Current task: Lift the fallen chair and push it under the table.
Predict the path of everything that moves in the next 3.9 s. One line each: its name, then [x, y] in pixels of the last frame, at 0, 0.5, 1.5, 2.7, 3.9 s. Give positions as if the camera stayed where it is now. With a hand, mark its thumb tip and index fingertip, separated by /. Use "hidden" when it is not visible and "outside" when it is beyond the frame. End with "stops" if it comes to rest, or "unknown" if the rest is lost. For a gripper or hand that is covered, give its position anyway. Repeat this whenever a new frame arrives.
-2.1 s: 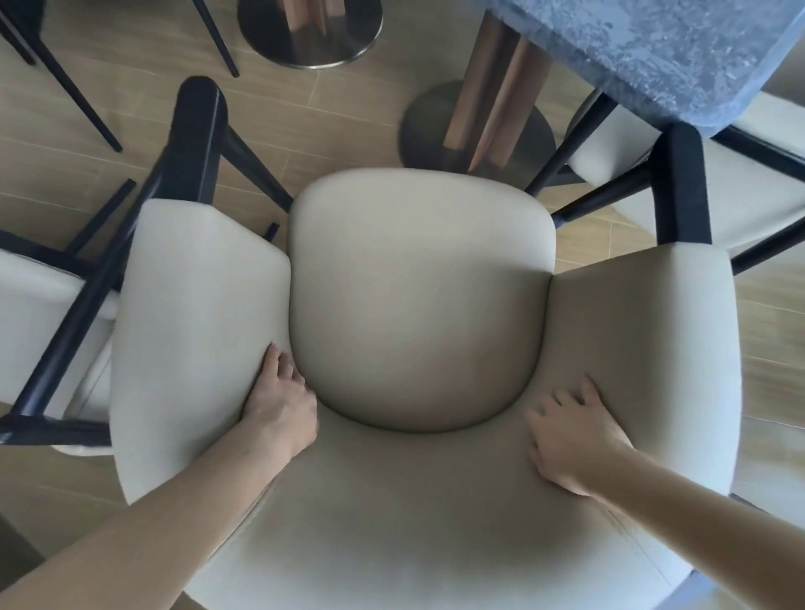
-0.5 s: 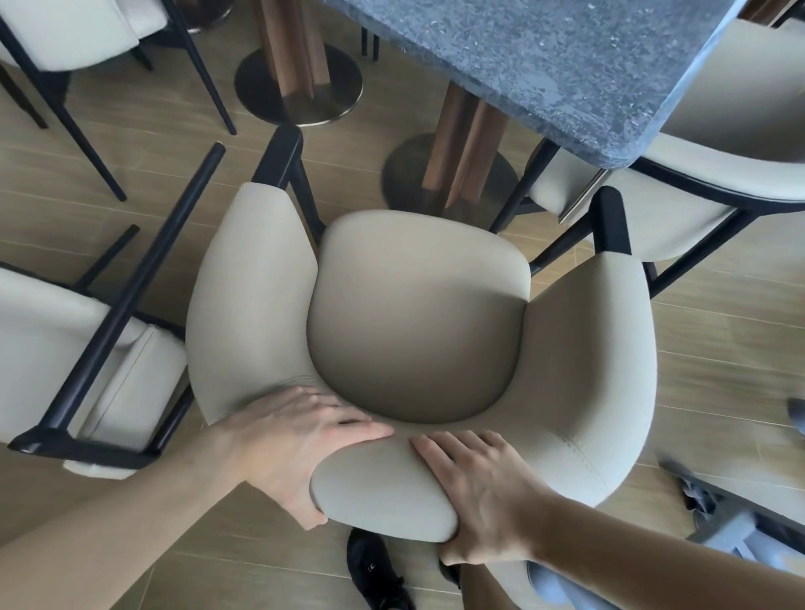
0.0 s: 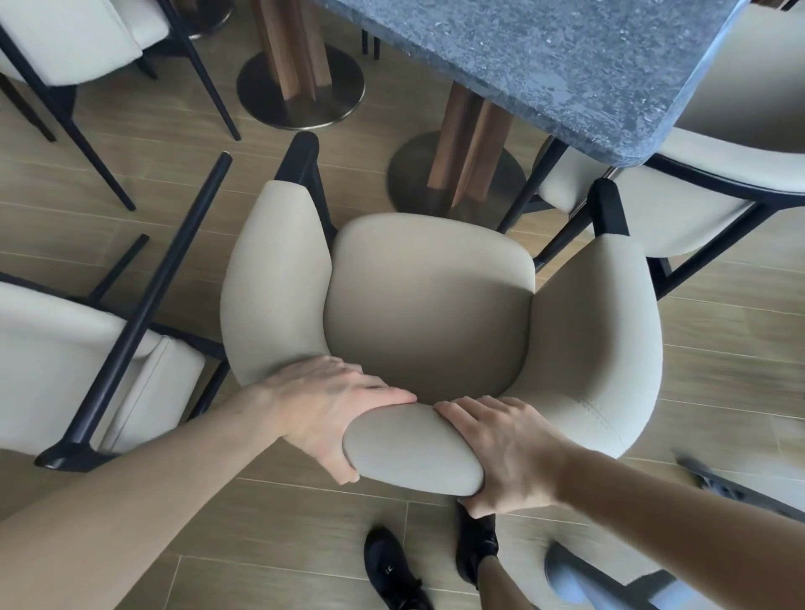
beige armchair with black frame: [430, 346] [435, 343] [415, 308] [345, 207] [378, 199]
left hand: [356, 478]/[415, 392] [358, 293]/[352, 247] [299, 217]/[263, 213] [266, 73]/[252, 71] [315, 68]/[296, 63]
right hand: [464, 509]/[436, 410] [489, 342]/[493, 331] [577, 315]/[642, 302] [486, 258]/[544, 257] [509, 225]/[560, 224]

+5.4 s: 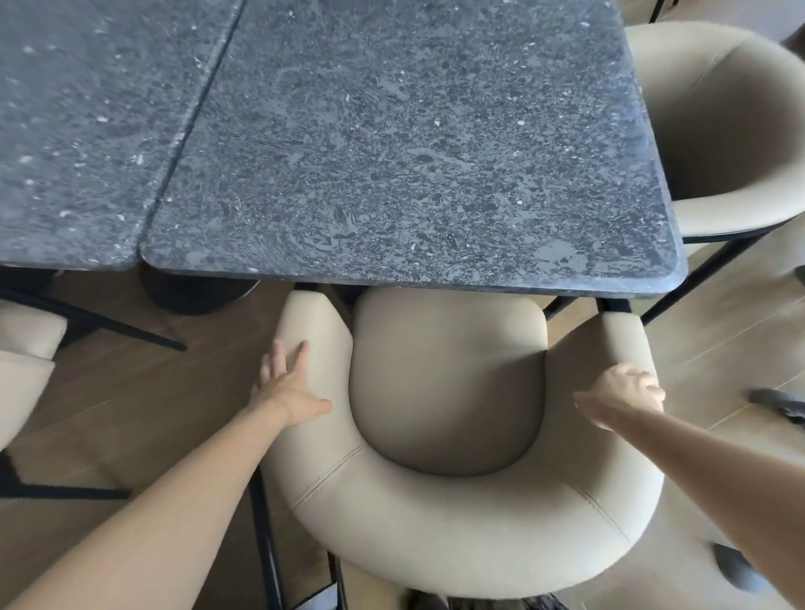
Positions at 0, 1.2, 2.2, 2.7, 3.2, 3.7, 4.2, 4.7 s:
beige armchair with black frame: [453, 428] [441, 365] stops

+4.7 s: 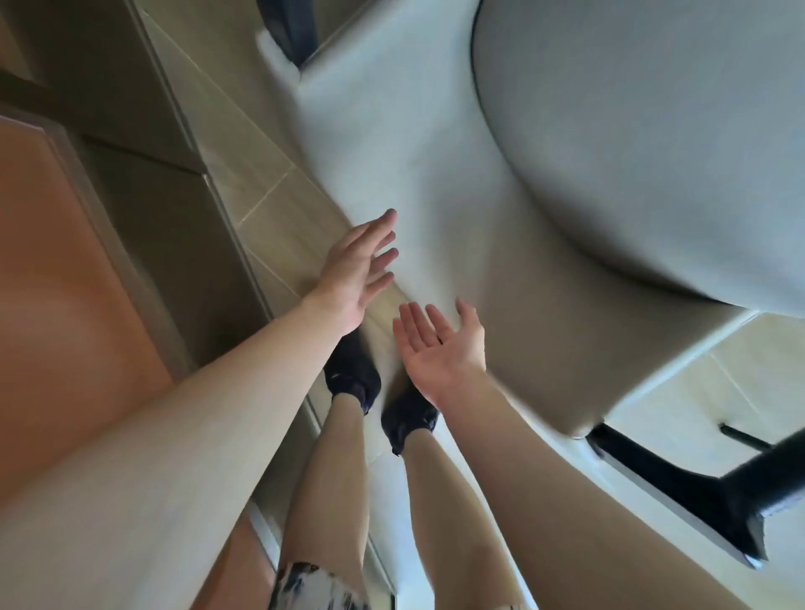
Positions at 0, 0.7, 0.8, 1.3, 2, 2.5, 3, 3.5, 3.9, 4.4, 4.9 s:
beige armchair with black frame: [553, 189] [553, 189] [553, 189] [481, 285] [584, 191] outside hidden hidden hidden hidden hidden
left hand: [397, 214]/[394, 221] [402, 238]/[384, 243] [400, 235]/[384, 239] [386, 216]/[387, 222] [425, 156]/[402, 174] [507, 67]/[444, 113] [583, 11]/[487, 75] outside/[509, 54] outside/[564, 8] outside outside
right hand: [446, 294]/[416, 304] [448, 304]/[427, 327] [452, 302]/[429, 323] [454, 295]/[433, 299] [516, 283]/[465, 306] [625, 256]/[543, 300] [726, 234]/[614, 279] [745, 235]/[607, 283] outside/[657, 284] outside unknown

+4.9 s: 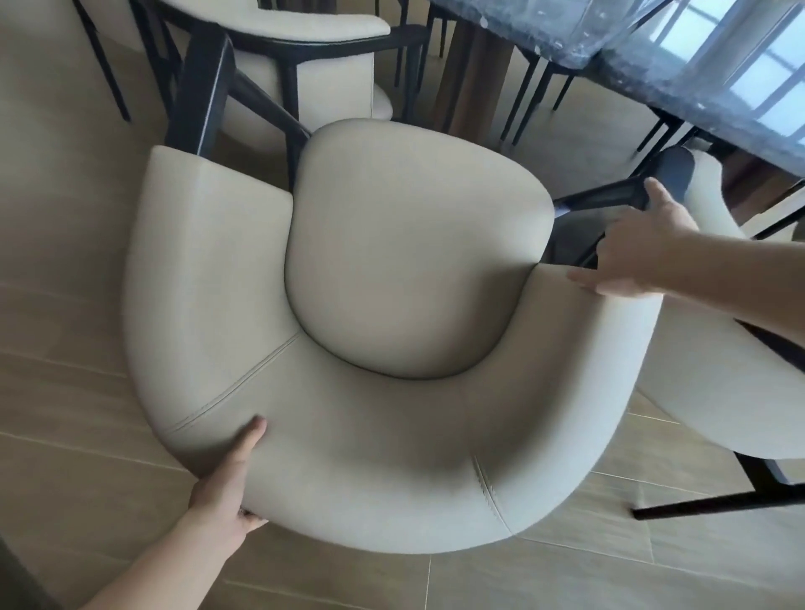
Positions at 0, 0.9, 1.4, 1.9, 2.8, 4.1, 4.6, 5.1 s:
beige armchair with black frame: [396, 314] [382, 320] [382, 295] [414, 223] [445, 181] [399, 152] [416, 153] [420, 167]
left hand: [264, 417]/[248, 427] [232, 433]/[214, 447] unknown
right hand: [573, 269]/[620, 273] [565, 313]/[608, 321] [556, 278]/[604, 301] [594, 179]/[603, 202] [541, 200]/[551, 207] [420, 308]/[459, 282] [570, 185]/[611, 237] [576, 195]/[597, 254]

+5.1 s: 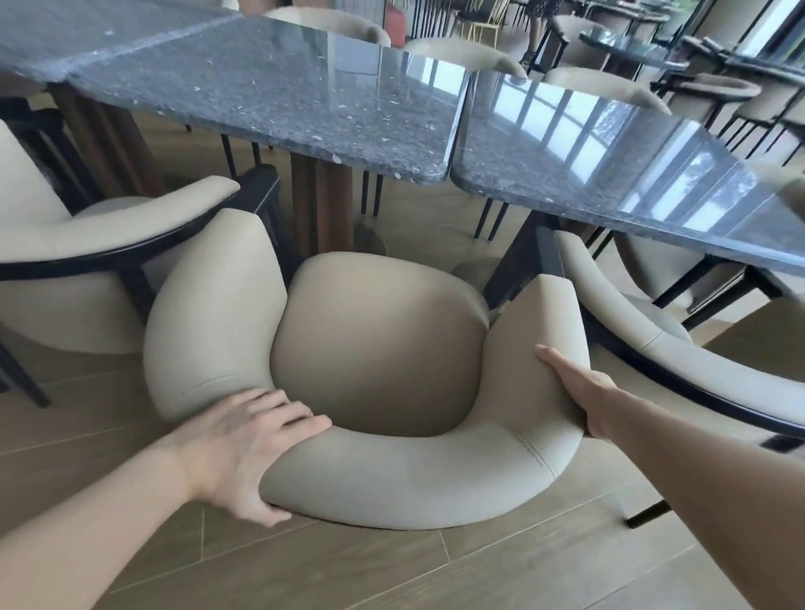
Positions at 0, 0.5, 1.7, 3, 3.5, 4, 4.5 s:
beige armchair with black frame: [375, 384] [378, 363] [382, 335] [387, 318] [366, 312] stops
left hand: [284, 532]/[312, 436] [305, 472]/[336, 386] [337, 414]/[371, 324] [365, 371]/[374, 315] [636, 439]/[654, 361] [709, 416]/[733, 363] [719, 424]/[746, 381]
right hand: [528, 346]/[556, 379] [519, 343]/[558, 364] [423, 429]/[417, 353] [424, 394]/[421, 328] [679, 437]/[684, 348] outside/[786, 371] outside

